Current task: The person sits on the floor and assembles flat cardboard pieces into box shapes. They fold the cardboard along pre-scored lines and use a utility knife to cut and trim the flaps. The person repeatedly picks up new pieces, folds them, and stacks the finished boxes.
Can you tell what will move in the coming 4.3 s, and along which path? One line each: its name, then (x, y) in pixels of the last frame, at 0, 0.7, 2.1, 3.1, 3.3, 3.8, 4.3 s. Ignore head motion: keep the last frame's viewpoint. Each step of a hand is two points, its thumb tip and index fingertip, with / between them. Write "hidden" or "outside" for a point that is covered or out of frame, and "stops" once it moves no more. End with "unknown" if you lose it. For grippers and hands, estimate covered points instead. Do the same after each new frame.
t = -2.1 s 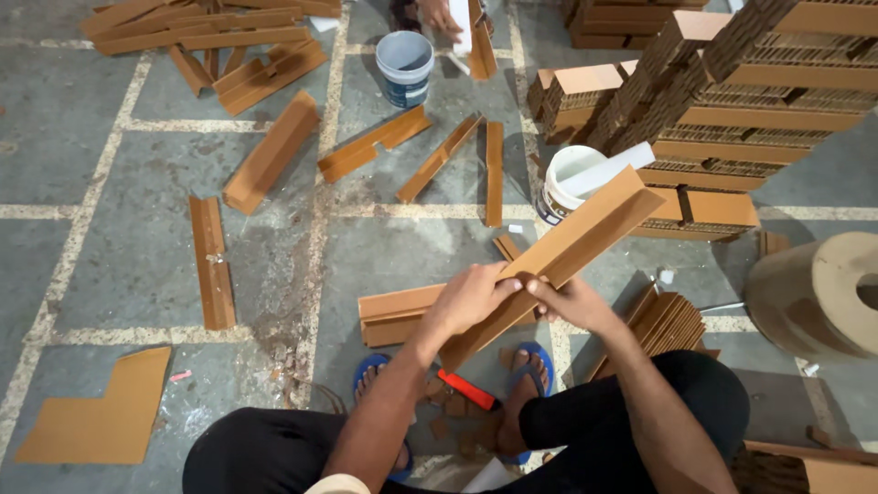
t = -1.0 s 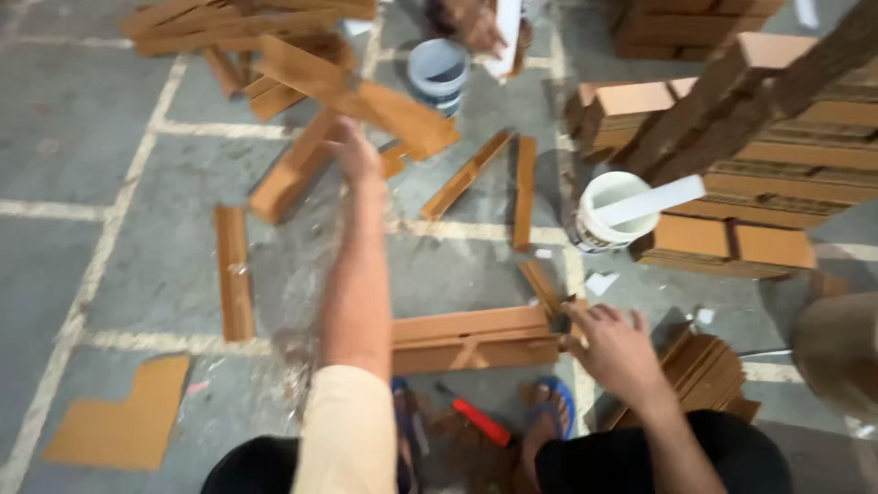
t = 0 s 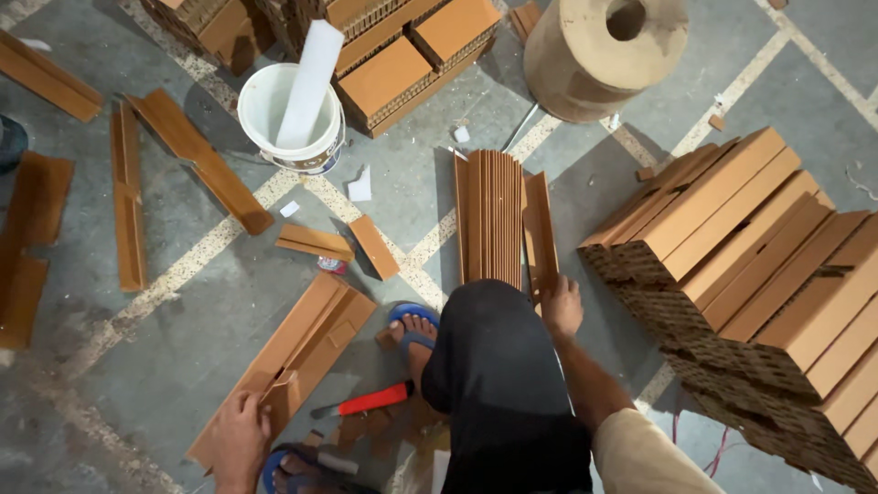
folded cardboard angle strip: (540, 240) (580, 167) (288, 366) (285, 364) (282, 364) (279, 366) (286, 356)
red utility knife: (370, 401) (370, 401) (370, 401) (370, 401) (370, 401) (370, 401) (343, 408)
long cardboard cutting guide: (288, 368) (231, 414) (138, 455) stops
left hand: (266, 409)/(259, 394) (265, 395)/(268, 382) (216, 446)/(187, 453) (202, 453)/(205, 448) (199, 453)/(202, 446) (171, 462)/(159, 456) (247, 373)/(244, 369)
right hand: (547, 285)/(558, 274) (593, 220)/(608, 213) (348, 285)/(340, 269) (329, 283)/(327, 270) (327, 288)/(328, 269) (329, 295)/(329, 281) (354, 405)/(350, 394)

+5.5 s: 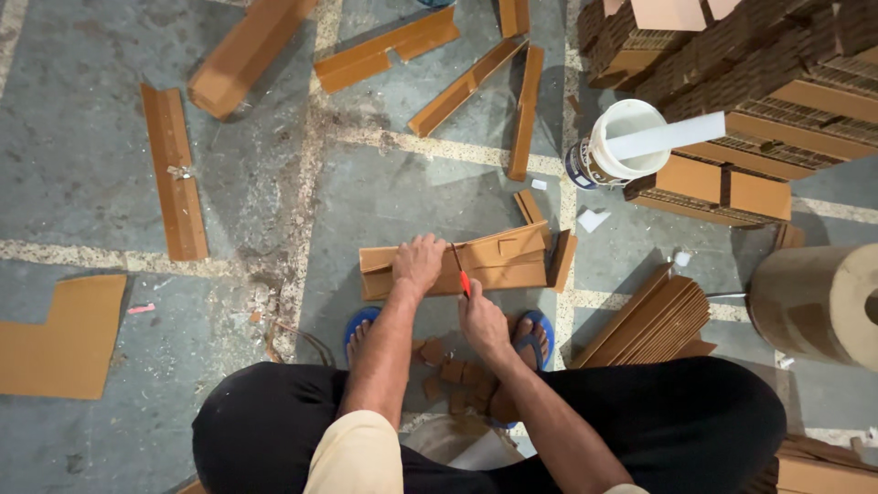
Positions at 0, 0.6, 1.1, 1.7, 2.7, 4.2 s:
folded cardboard angle strip: (457, 262) (452, 248) (452, 263) (450, 250) (465, 283) (622, 260)
red utility knife: (464, 280) (454, 256) (481, 281) (474, 270) (453, 344) (452, 357)
left hand: (437, 251)/(438, 251) (439, 251)/(439, 249) (439, 248)/(443, 242) (449, 243)/(449, 245) (451, 274)/(456, 254) (573, 275)/(565, 261)
right hand: (462, 300)/(473, 287) (455, 264)/(463, 267) (479, 300)/(492, 295) (471, 284)/(485, 278) (460, 352)/(461, 345) (587, 266)/(581, 258)

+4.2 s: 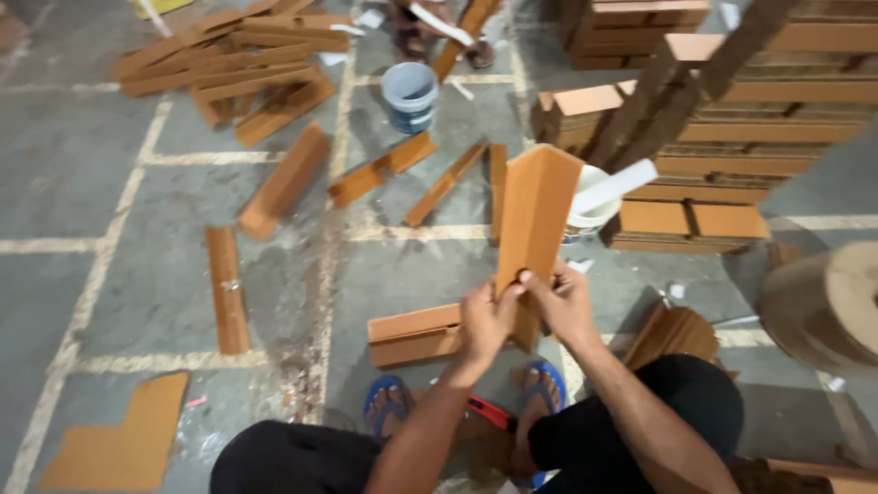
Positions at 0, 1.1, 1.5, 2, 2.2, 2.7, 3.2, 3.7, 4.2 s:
folded cardboard angle strip: (530, 254) (529, 272) (530, 277) (447, 274) (377, 237) (291, 102) stops
long cardboard cutting guide: (418, 335) (418, 335) (418, 335) (418, 335) (418, 335) (418, 335) (451, 321) (446, 327) (442, 327)
narrow cardboard template strip: hidden hidden hidden hidden hidden (462, 323) (461, 333) (434, 338) (379, 294)
left hand: (519, 284)/(514, 276) (488, 287)/(497, 300) (511, 285)/(523, 297) (444, 286)/(453, 285) (371, 232)/(368, 231) (443, 296)/(433, 276) (436, 339)/(439, 333) (412, 336)/(421, 329) (361, 316)/(357, 308)
right hand: (530, 276)/(526, 272) (527, 287)/(520, 293) (527, 292)/(522, 295) (508, 385)/(492, 362) (496, 386)/(491, 366) (486, 405)/(478, 377) (497, 386)/(494, 362) (556, 312)/(558, 273) (475, 356)/(455, 303)

